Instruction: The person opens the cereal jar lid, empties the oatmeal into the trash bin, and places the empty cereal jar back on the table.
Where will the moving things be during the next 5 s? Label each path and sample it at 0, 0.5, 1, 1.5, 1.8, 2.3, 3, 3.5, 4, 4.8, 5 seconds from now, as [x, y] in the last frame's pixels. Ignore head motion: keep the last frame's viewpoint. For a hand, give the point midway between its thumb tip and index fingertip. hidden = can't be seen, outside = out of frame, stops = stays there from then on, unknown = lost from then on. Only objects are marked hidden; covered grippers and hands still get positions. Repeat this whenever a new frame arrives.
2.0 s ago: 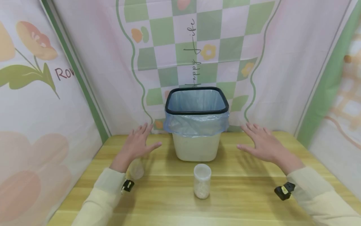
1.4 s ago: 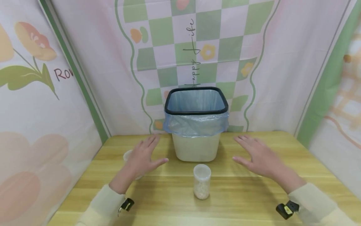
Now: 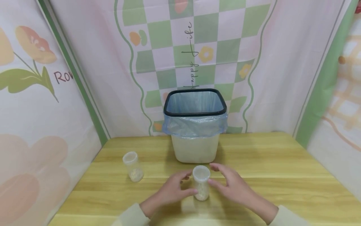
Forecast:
clear plastic cereal jar: [201, 186] [201, 186] [201, 186] [202, 186] [202, 187] [201, 187] [199, 192] [196, 183] [199, 185] [195, 191] [194, 193]
left hand: [204, 180] [213, 183] [214, 184] [215, 184] [214, 185] [212, 189] [209, 193] [209, 183] [209, 186] [206, 192] [206, 194]
right hand: [216, 172] [210, 173] [207, 175] [210, 171] [211, 171] [210, 171] [209, 175] [211, 171] [210, 172] [207, 177] [207, 179]

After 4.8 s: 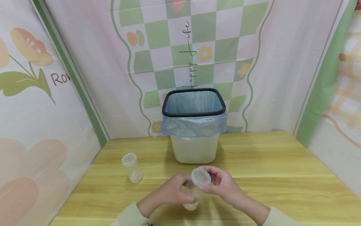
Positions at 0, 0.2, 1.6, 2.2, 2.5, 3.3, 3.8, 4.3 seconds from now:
clear plastic cereal jar: [194, 192] [194, 194] [197, 188] [195, 187] [195, 189] [196, 183] [196, 185] [192, 187]
left hand: [206, 193] [205, 195] [208, 189] [206, 187] [206, 190] [208, 182] [207, 186] [205, 186]
right hand: [207, 178] [207, 180] [207, 172] [206, 173] [207, 175] [207, 171] [207, 171] [204, 173]

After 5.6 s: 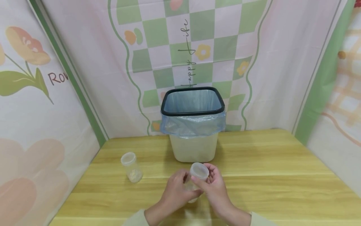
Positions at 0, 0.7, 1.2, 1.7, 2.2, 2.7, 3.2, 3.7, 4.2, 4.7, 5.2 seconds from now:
round translucent jar lid: [199, 171] [200, 167] [208, 160] [224, 152] [242, 148] [247, 150] [248, 157] [248, 163] [248, 167] stops
right hand: [205, 170] [206, 167] [215, 159] [230, 152] [248, 146] [252, 148] [253, 158] [256, 165] [258, 172] [256, 172] [253, 172]

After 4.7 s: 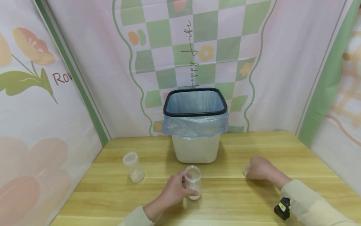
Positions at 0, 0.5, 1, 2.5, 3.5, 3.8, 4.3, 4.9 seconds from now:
left hand: [203, 186] [203, 186] [204, 186] [202, 177] stops
right hand: [259, 174] [255, 174] [255, 173] [235, 173] [213, 181] [209, 184] stops

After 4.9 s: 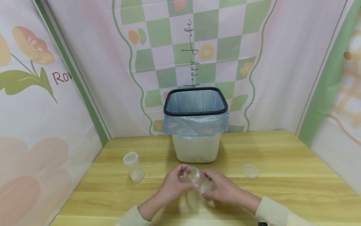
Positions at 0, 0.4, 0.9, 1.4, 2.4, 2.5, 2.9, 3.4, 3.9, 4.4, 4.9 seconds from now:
clear plastic cereal jar: [199, 180] [202, 177] [209, 174] [215, 167] [229, 139] [233, 130] [236, 111] [228, 89] [216, 84] [213, 87] [210, 93]
left hand: [201, 175] [195, 161] [183, 131] [186, 115] stops
right hand: [207, 185] [210, 183] [217, 180] [223, 173] [237, 145] [241, 137] [244, 119] [239, 96] [232, 85] [230, 84] [227, 87]

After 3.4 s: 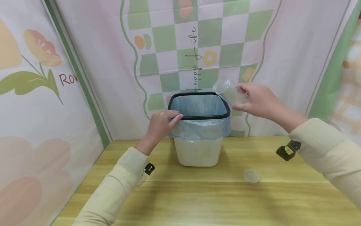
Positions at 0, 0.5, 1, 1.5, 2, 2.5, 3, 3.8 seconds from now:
clear plastic cereal jar: [231, 94] [219, 89] [216, 92] [213, 97] [211, 100] [210, 102] stops
right hand: [242, 101] [235, 90] [232, 89] [229, 92] [227, 93] [225, 93] [222, 94] [217, 92]

